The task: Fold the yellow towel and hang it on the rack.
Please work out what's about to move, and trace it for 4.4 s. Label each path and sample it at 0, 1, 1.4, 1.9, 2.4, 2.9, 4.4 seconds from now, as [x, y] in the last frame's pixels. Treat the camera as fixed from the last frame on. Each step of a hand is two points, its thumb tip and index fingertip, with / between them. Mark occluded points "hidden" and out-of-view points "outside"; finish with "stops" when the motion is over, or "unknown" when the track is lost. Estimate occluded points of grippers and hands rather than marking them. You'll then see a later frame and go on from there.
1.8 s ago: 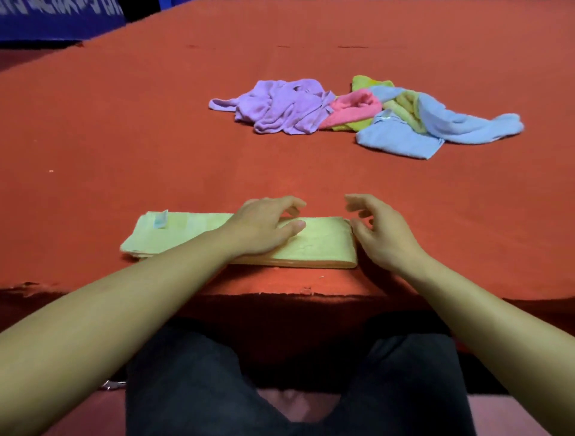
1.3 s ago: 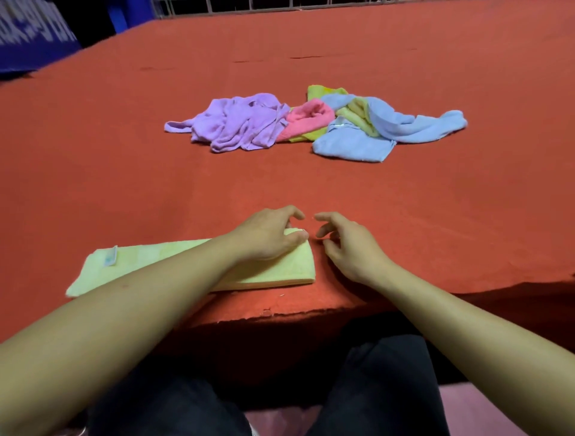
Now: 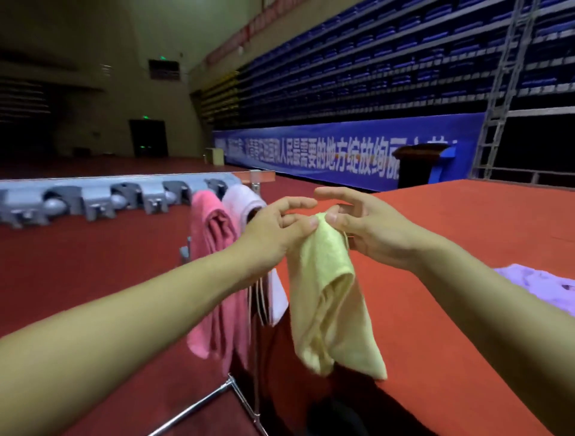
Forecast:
pale yellow towel: [328, 288] [207, 215] [202, 215] [226, 240] [231, 251] [226, 228] [232, 247]
left hand: [318, 221]/[318, 207] [192, 165]/[192, 154] [192, 173]/[197, 165] [197, 183]/[198, 167] [192, 188]/[201, 175] [207, 229]/[199, 203] [206, 267]/[180, 219]
right hand: [326, 216]/[313, 194] [199, 165]/[200, 158] [203, 177]/[206, 169] [210, 185]/[211, 162] [209, 197]/[208, 178] [217, 253]/[237, 210] [229, 265]/[249, 220]

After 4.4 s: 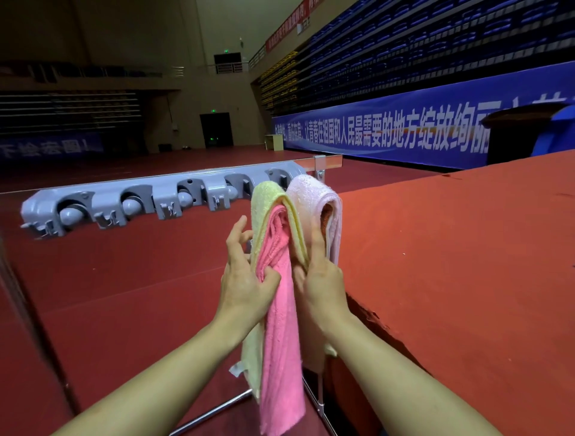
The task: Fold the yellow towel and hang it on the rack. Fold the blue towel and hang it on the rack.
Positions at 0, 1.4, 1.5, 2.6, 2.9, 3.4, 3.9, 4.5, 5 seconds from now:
left hand: [272, 267]/[244, 217] outside outside outside outside outside outside outside outside
right hand: [296, 264]/[318, 215] outside outside outside outside outside outside outside outside

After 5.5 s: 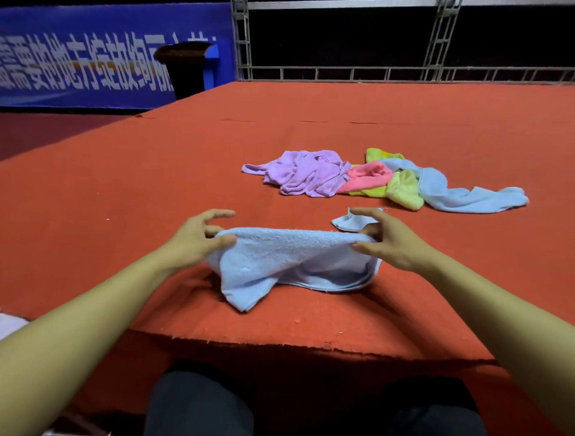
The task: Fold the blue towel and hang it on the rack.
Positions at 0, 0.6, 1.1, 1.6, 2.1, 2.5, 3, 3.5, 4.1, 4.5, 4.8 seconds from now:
light blue towel: [296, 258] [309, 244] [324, 283] [312, 268] [313, 276] [314, 273] [299, 275] [306, 278] [317, 251] [307, 255] [313, 243]
left hand: [233, 239]/[236, 216] [205, 203]/[204, 179] [230, 236]/[231, 220] [234, 223]/[232, 213] [370, 251]/[370, 239] [381, 262]/[377, 236] [365, 251]/[387, 227] [378, 261]/[390, 233] [371, 209]/[365, 186] [391, 299]/[394, 281] [389, 249]/[394, 239]
right hand: [353, 246]/[348, 213] [399, 209]/[393, 175] [353, 250]/[345, 233] [334, 236]/[333, 215] [411, 262]/[414, 252] [405, 295]/[413, 251] [404, 277]/[393, 239] [410, 284]/[396, 239] [456, 215]/[464, 178] [469, 318]/[460, 277] [480, 266]/[486, 243]

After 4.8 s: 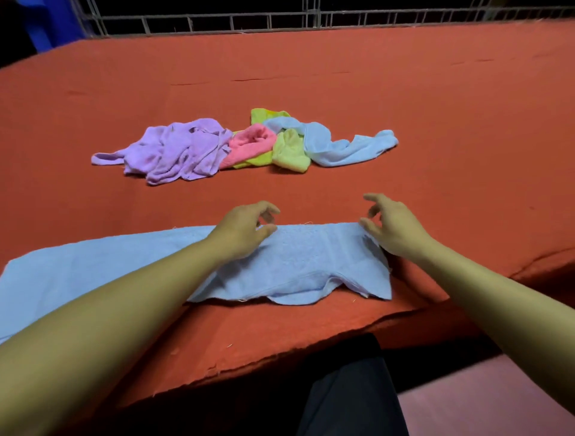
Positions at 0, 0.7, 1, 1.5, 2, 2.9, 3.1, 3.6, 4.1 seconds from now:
light blue towel: [184, 245] [226, 269] [216, 243] [218, 240] [221, 241] [236, 247] [239, 241] [243, 250] [243, 232]
left hand: [274, 227]/[277, 214] [276, 206]/[277, 192] [355, 249]/[358, 231] [362, 223]/[360, 208] [361, 220]/[356, 208] [379, 256]/[383, 238] [377, 234]/[374, 213] [393, 265]/[397, 242] [373, 210]/[373, 203]
right hand: [360, 221]/[362, 196] [346, 198]/[350, 171] [388, 226]/[377, 202] [394, 239]/[386, 208] [366, 234]/[373, 196] [388, 265]/[384, 230] [391, 258]/[390, 219] [406, 266]/[402, 227] [388, 242]/[403, 215]

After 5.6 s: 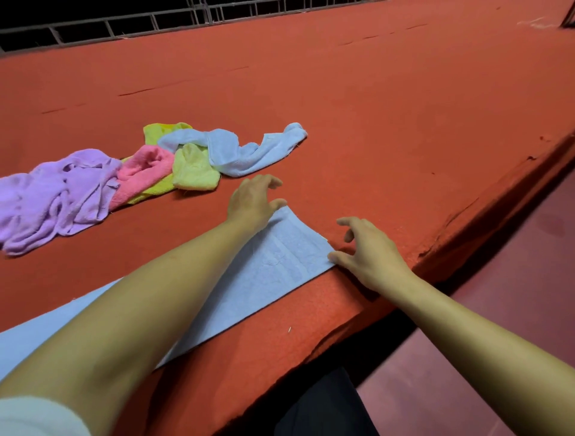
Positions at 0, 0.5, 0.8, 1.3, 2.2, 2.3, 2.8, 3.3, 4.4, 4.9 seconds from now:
light blue towel: [207, 315] [103, 328] [118, 329] [107, 341] [73, 352] [70, 351] [90, 344] [105, 353] [70, 367] [76, 364]
left hand: [285, 201]/[279, 184] [154, 360]/[154, 340] outside/[26, 421] [68, 422]/[61, 395] [168, 327]/[169, 309] [163, 319]/[164, 300] [177, 344]/[185, 317] [85, 409]/[74, 376] outside outside
right hand: [329, 255]/[336, 219] [212, 324]/[201, 292] [131, 376]/[117, 357] [137, 356]/[117, 346] [232, 311]/[208, 273] [230, 296]/[207, 256] [236, 319]/[206, 289] [164, 369]/[136, 322] outside outside

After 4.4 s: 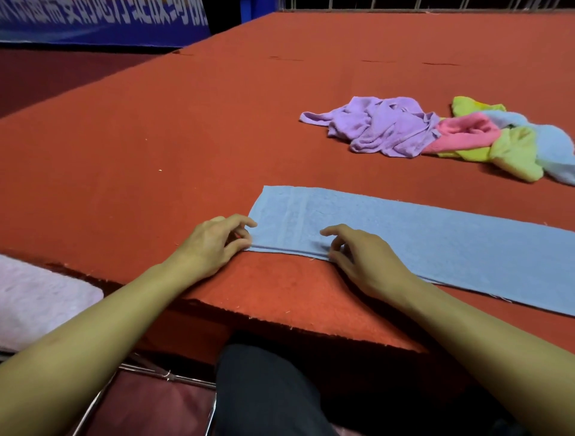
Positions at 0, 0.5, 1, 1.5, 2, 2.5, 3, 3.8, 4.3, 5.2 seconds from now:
light blue towel: [422, 243] [429, 243] [430, 247] [433, 245] [424, 245] [424, 245] [461, 240] [454, 225] [514, 287] [462, 235]
left hand: [246, 241]/[254, 226] [255, 244]/[260, 226] [243, 234]/[247, 226] [266, 195]/[268, 184] [354, 201]/[366, 191] outside outside outside outside outside
right hand: [332, 250]/[322, 232] [337, 255]/[325, 230] [331, 271]/[319, 235] [355, 253]/[343, 230] [457, 265]/[450, 240] outside outside outside outside outside

